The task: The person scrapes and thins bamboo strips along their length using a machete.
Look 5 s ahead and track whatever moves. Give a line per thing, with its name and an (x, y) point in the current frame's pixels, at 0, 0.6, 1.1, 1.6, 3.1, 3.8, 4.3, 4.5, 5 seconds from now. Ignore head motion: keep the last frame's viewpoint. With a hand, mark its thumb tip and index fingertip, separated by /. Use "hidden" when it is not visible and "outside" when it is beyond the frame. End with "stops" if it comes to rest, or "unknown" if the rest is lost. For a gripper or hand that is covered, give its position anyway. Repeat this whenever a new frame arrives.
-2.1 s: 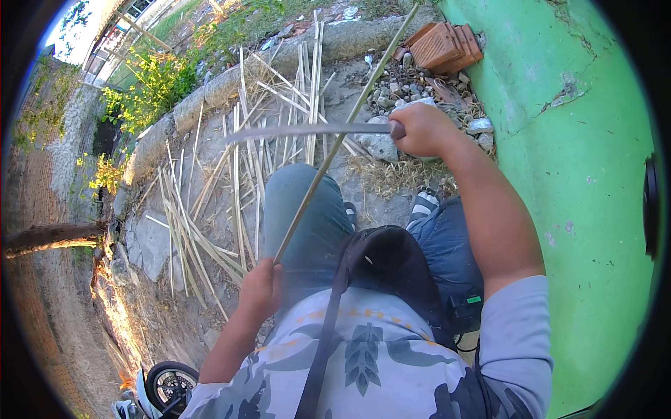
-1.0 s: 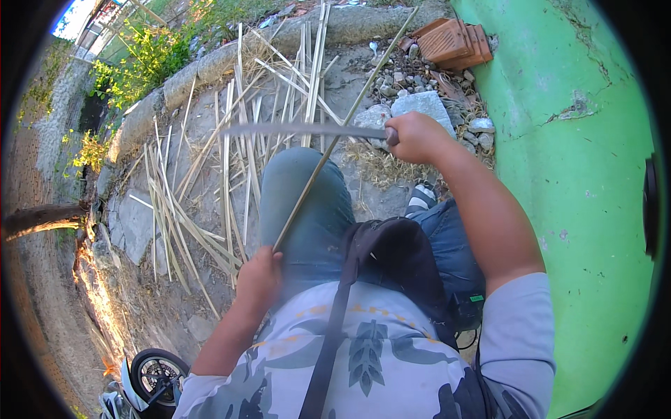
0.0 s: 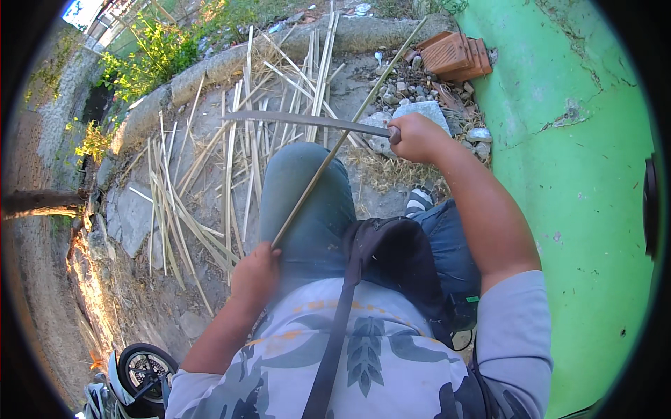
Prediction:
machete: (315, 120) (338, 89) (359, 73) (369, 68) (311, 137) (302, 143) (314, 118) (299, 134) (316, 119)
left hand: (277, 252)/(270, 252) (276, 255)/(269, 253) (273, 253)/(267, 251) (271, 251)/(265, 251) (277, 258)/(269, 267) (277, 256)/(270, 266) stops
right hand: (396, 138)/(396, 139) (406, 128)/(410, 129) (415, 121)/(414, 118) (417, 116)/(418, 111) (390, 142)/(395, 133) (387, 141)/(389, 135) (391, 132)/(393, 133) (383, 135)/(386, 134) (390, 133)/(391, 129)

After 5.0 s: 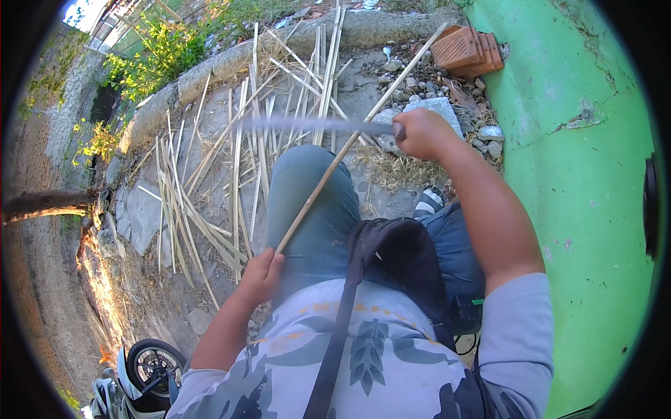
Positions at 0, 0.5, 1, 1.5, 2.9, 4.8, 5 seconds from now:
machete: (320, 124) (336, 102) (329, 103) (329, 99) (357, 69) (334, 104) (339, 87)
long bamboo strip: (356, 136) (353, 140) (352, 136) (354, 129) (352, 128) (345, 128) (348, 124)
right hand: (396, 137)/(398, 133) (408, 130)/(409, 127) (405, 130)/(406, 126) (407, 126)/(408, 123) (424, 118)/(427, 113) (408, 140)/(410, 135) (409, 129)/(411, 126)

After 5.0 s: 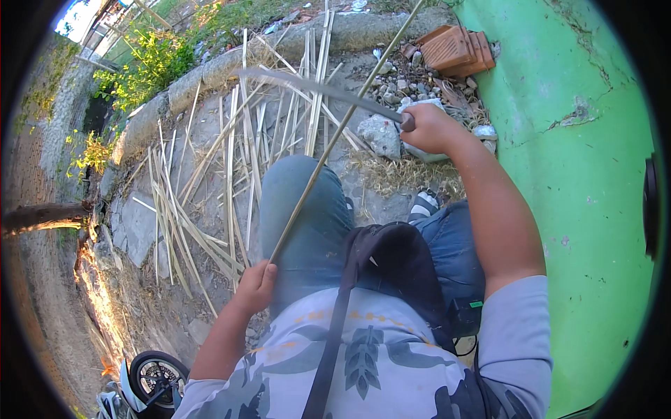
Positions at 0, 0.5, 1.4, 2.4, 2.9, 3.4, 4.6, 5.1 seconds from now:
machete: (331, 91) (314, 118) (333, 101) (333, 120) (340, 115) (327, 113) (341, 84) (320, 105)
long bamboo strip: (342, 128) (339, 133) (346, 140) (348, 140) (357, 135) (354, 142) stops
right hand: (404, 133)/(406, 129) (399, 139)/(402, 136) (411, 137)/(408, 131) (409, 131)/(413, 123) (414, 138)/(421, 129) (408, 138)/(410, 131) (410, 123)/(413, 121) (399, 136)/(400, 132)

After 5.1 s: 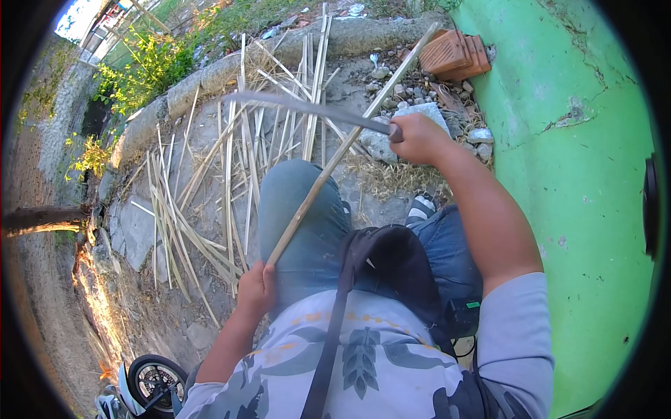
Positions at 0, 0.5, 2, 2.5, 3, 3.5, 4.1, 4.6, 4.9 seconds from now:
machete: (318, 110) (308, 123) (372, 44) (325, 88) (321, 114) (302, 138) (283, 176) (292, 142) (285, 162)
left hand: (272, 266)/(267, 276) (270, 268)/(265, 280) (264, 270)/(261, 282) (260, 275)/(259, 287) (267, 278)/(263, 287) (265, 280)/(262, 291) (273, 281)/(264, 289) stops
right hand: (396, 140)/(397, 136) (392, 141)/(394, 136) (411, 112)/(417, 104) (399, 132)/(404, 125) (402, 138)/(403, 131) (391, 155)/(393, 145) (376, 164)/(378, 157) (378, 153)/(380, 149) (373, 157)/(375, 152)

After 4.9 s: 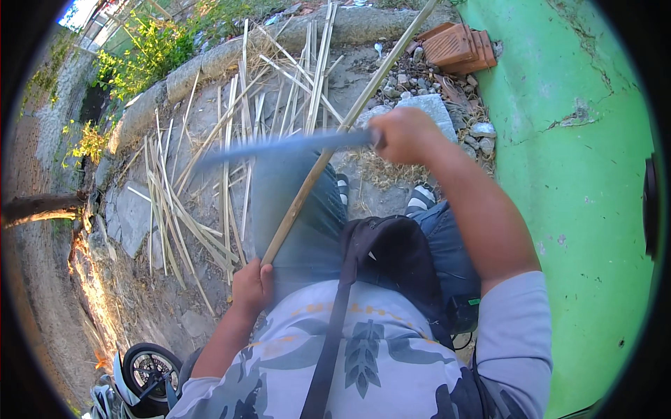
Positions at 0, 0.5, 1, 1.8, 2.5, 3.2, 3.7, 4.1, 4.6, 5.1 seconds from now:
machete: (288, 146) (315, 105) (314, 98) (302, 146) (392, 51) (311, 117) (342, 62) (351, 63) (363, 53) (380, 43)
right hand: (378, 144)/(379, 139) (398, 134)/(399, 129) (398, 123)/(396, 119) (396, 131)/(399, 124) (418, 104)/(420, 101) (403, 130)/(403, 125) (405, 120)/(409, 114) (407, 118)/(409, 112) (418, 110)/(422, 104) (428, 103)/(431, 97)

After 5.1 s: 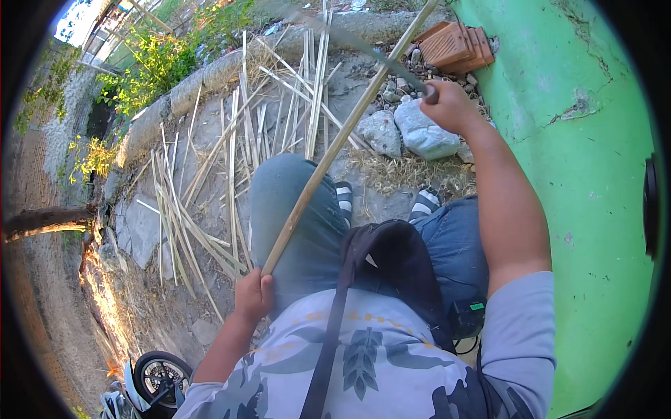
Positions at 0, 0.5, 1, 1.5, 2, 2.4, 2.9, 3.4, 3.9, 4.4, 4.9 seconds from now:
machete: (367, 49) (335, 81) (305, 129) (302, 121) (301, 134) (398, 35) (326, 92) (303, 132) (300, 145) (296, 150) (289, 157)
left hand: (272, 277)/(263, 285) (271, 275)/(263, 283) (271, 275)/(263, 283) (271, 274)/(263, 283) (271, 274)/(263, 283) (269, 276)/(261, 285) (266, 291)/(267, 298) (267, 288)/(267, 299) (265, 291)/(266, 301) (272, 286)/(266, 297) (274, 285)/(266, 297)
right hand: (420, 106)/(424, 99) (412, 111)/(416, 105) (397, 136)/(398, 129) (397, 135)/(397, 130) (396, 129)/(400, 119) (424, 108)/(431, 107) (398, 130)/(406, 120) (390, 142)/(395, 136) (392, 142)/(395, 136) (390, 149)/(393, 141) (377, 152)/(381, 150)

